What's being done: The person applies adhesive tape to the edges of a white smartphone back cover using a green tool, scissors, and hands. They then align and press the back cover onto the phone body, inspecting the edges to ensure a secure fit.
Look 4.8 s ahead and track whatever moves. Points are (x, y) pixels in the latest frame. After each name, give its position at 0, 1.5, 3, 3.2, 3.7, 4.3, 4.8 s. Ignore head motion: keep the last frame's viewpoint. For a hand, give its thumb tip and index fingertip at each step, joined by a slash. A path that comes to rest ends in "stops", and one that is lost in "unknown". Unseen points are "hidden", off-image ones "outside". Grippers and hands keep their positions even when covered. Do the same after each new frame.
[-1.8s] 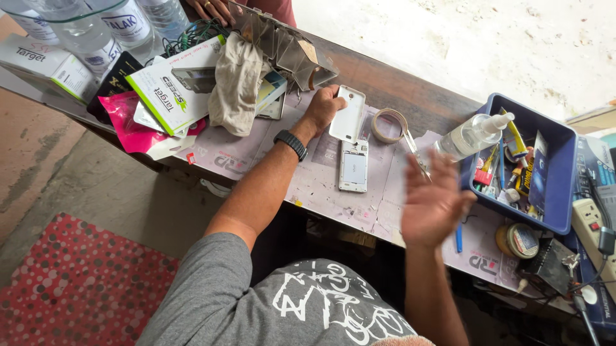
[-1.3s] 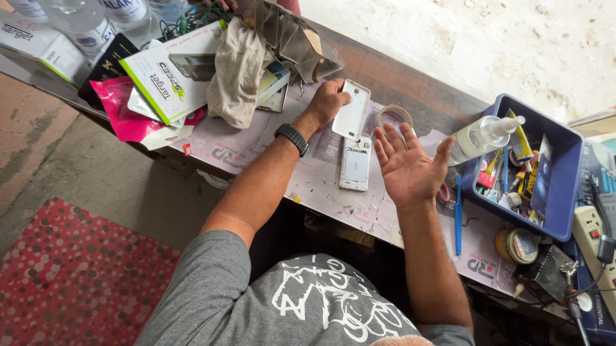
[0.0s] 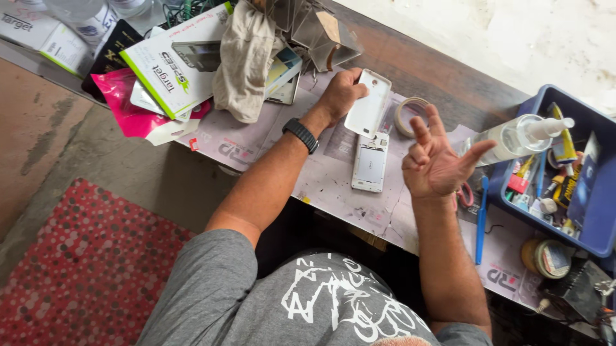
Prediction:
white phone back cover: (368, 103) (432, 151) (416, 167) (411, 173) (403, 176) (420, 163) (390, 145)
white smartphone: (371, 161) (371, 161) (368, 151) (369, 159) (369, 162) (376, 153) (383, 143)
left hand: (367, 90)/(374, 86) (388, 139)/(368, 141) (373, 138)/(373, 139) (369, 144)/(366, 146) (368, 146)/(363, 148) (362, 123)/(393, 143) (354, 122)/(393, 131)
right hand: (499, 145)/(429, 112) (443, 155)/(442, 159) (439, 167)/(406, 155) (431, 170)/(407, 159) (420, 182)/(397, 170) (436, 168)/(413, 152) (379, 160)/(402, 139)

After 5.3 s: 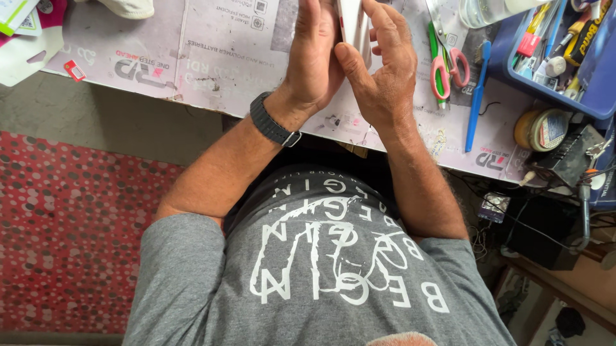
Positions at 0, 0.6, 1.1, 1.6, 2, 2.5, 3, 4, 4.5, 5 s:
white phone back cover: (356, 24) (350, 16) (354, 25) (376, 42) (363, 33) (358, 52) (361, 52) hidden hidden hidden
white smartphone: (345, 21) (345, 16) (357, 24) (384, 35) (367, 32) (362, 50) (363, 54) (352, 52) (353, 19) (331, 9)
left hand: (298, 6)/outside (305, 4)/outside (347, 1)/outside (353, 36)/(358, 11) outside/(339, 4) (347, 49)/(341, 35) (342, 53)/(344, 46) (339, 42)/(340, 34) outside outside
right hand: (335, 50)/(364, 1) (339, 58)/(360, 9) (372, 62)/(374, 51) (388, 64)/(399, 53) (385, 53)/(393, 41) (369, 64)/(379, 53) (370, 61)/(377, 50) (364, 61)/(365, 43) (367, 47)/(360, 37) (336, 46)/(338, 30)

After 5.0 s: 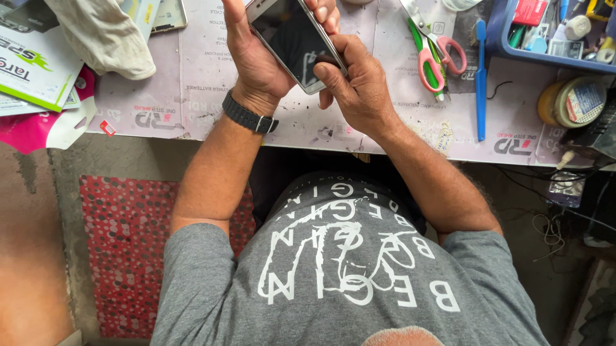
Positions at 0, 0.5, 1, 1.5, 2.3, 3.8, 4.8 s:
left hand: (214, 1)/(307, 21) (227, 8)/(313, 17) (228, 5)/(310, 23) (229, 5)/(310, 18) (230, 4)/(311, 21) (241, 8)/(298, 22) (226, 13)/(304, 12)
right hand: (316, 68)/(319, 53) (322, 68)/(320, 53) (318, 67)/(319, 56) (318, 69)/(318, 52) (316, 74)/(320, 59) (313, 81)/(319, 62) (316, 77)/(323, 60)

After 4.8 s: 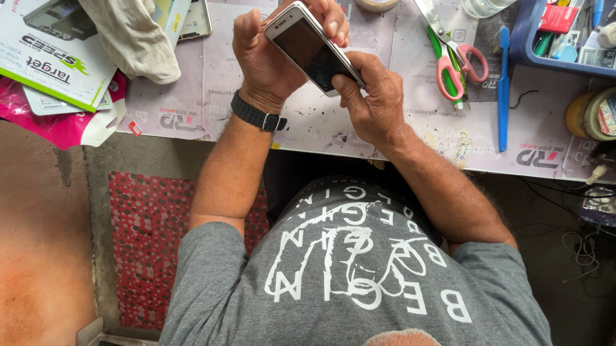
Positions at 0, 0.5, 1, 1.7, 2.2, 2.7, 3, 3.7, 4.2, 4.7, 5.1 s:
white smartphone: (313, 49) (317, 49) (323, 45) (328, 55) (334, 57) (328, 42) (322, 41) (320, 35) (322, 33) (325, 37) (326, 40)
left hand: (247, 18)/(320, 16) (261, 21)/(327, 19) (303, 31)/(306, 22) (317, 51)/(321, 36) (334, 61)/(332, 43) (298, 35)/(332, 18) (247, 16)/(333, 15) outside/(330, 12) outside outside outside
right hand: (333, 79)/(339, 62) (335, 75)/(341, 63) (343, 73)/(350, 58) (337, 76)/(350, 60) (339, 72)/(351, 63) (341, 66)/(348, 55) (340, 65)/(344, 54) (343, 55)/(341, 49) stops

